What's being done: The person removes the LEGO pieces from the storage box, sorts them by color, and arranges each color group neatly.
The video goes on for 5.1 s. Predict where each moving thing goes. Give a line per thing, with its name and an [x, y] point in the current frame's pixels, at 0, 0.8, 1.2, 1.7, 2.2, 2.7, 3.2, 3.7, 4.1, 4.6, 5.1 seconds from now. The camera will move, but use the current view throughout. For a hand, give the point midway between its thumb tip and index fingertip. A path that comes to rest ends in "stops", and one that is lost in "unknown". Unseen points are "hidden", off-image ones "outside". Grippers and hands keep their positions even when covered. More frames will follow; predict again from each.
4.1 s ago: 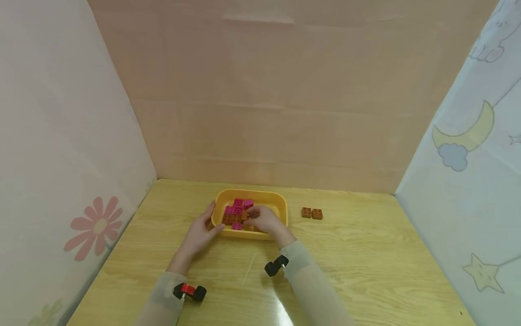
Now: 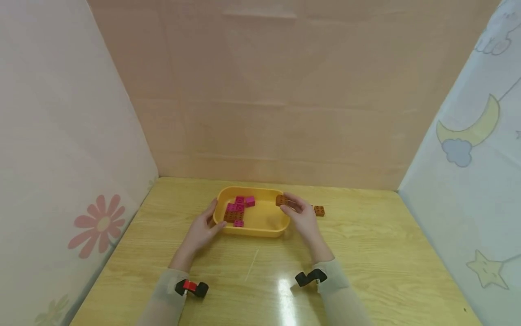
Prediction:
brown square LEGO brick: [281, 200] [306, 203] [328, 203] [332, 213] stops
right hand: [286, 202] [314, 204] [336, 203] [340, 213] stops

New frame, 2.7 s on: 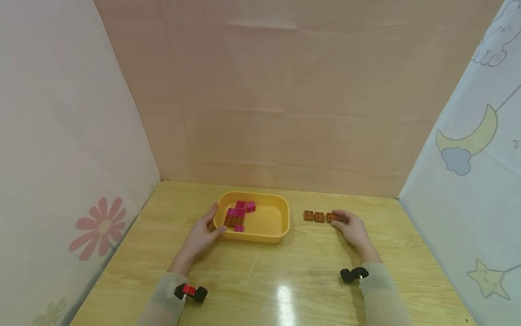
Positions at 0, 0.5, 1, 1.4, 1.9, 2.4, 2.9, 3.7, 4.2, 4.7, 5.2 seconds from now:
right hand: [338, 217] [338, 217] [337, 216] [338, 216] [339, 216] [341, 217] [343, 211] [268, 209] [244, 214] [244, 220] [242, 221]

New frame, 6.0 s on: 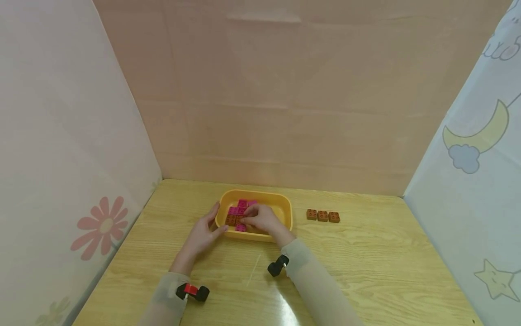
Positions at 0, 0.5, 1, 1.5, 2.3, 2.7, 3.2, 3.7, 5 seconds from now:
brown square LEGO brick: [240, 219] [240, 220] [248, 222] [248, 222] [255, 216] [268, 209] [302, 204] [323, 209] [352, 217]
right hand: [245, 220] [246, 221] [252, 221] [252, 226] [259, 220] [273, 210] [308, 205] [330, 211] [360, 217]

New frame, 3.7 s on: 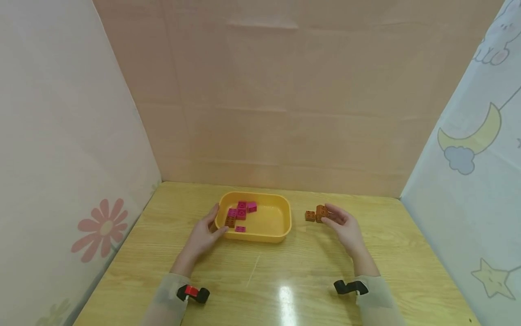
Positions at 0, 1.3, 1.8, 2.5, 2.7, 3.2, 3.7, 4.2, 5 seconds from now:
brown square LEGO brick: [322, 210] [350, 217] [343, 218] stops
right hand: [328, 212] [358, 218] [351, 218] [351, 218] [351, 218] [354, 218] [356, 203] [273, 202] [235, 219]

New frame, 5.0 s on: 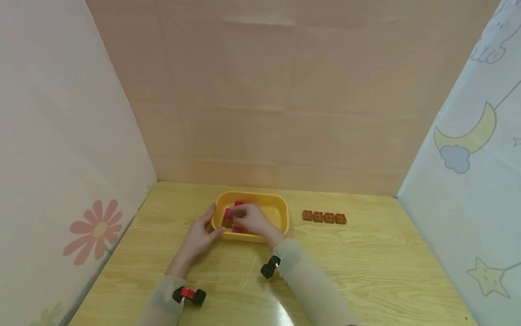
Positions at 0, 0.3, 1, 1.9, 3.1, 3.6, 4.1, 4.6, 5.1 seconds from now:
brown square LEGO brick: [227, 222] [227, 222] [226, 223] [227, 223] [242, 210] [280, 210] [313, 215] [336, 222] [352, 225]
right hand: [232, 219] [232, 221] [228, 224] [227, 226] [246, 212] [286, 211] [322, 216] [346, 222] [362, 225]

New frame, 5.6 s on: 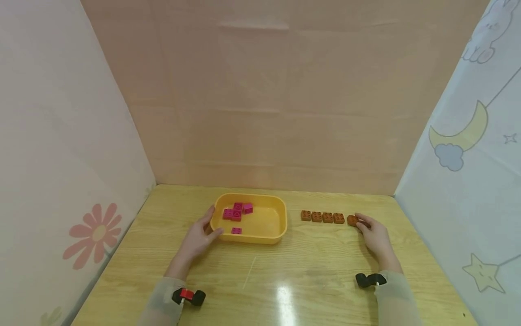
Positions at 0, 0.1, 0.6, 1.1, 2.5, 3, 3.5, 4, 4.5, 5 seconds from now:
right hand: [363, 220] [362, 218] [361, 218] [359, 218] [360, 218] [360, 217] [363, 218] [373, 216] [365, 211] [337, 205]

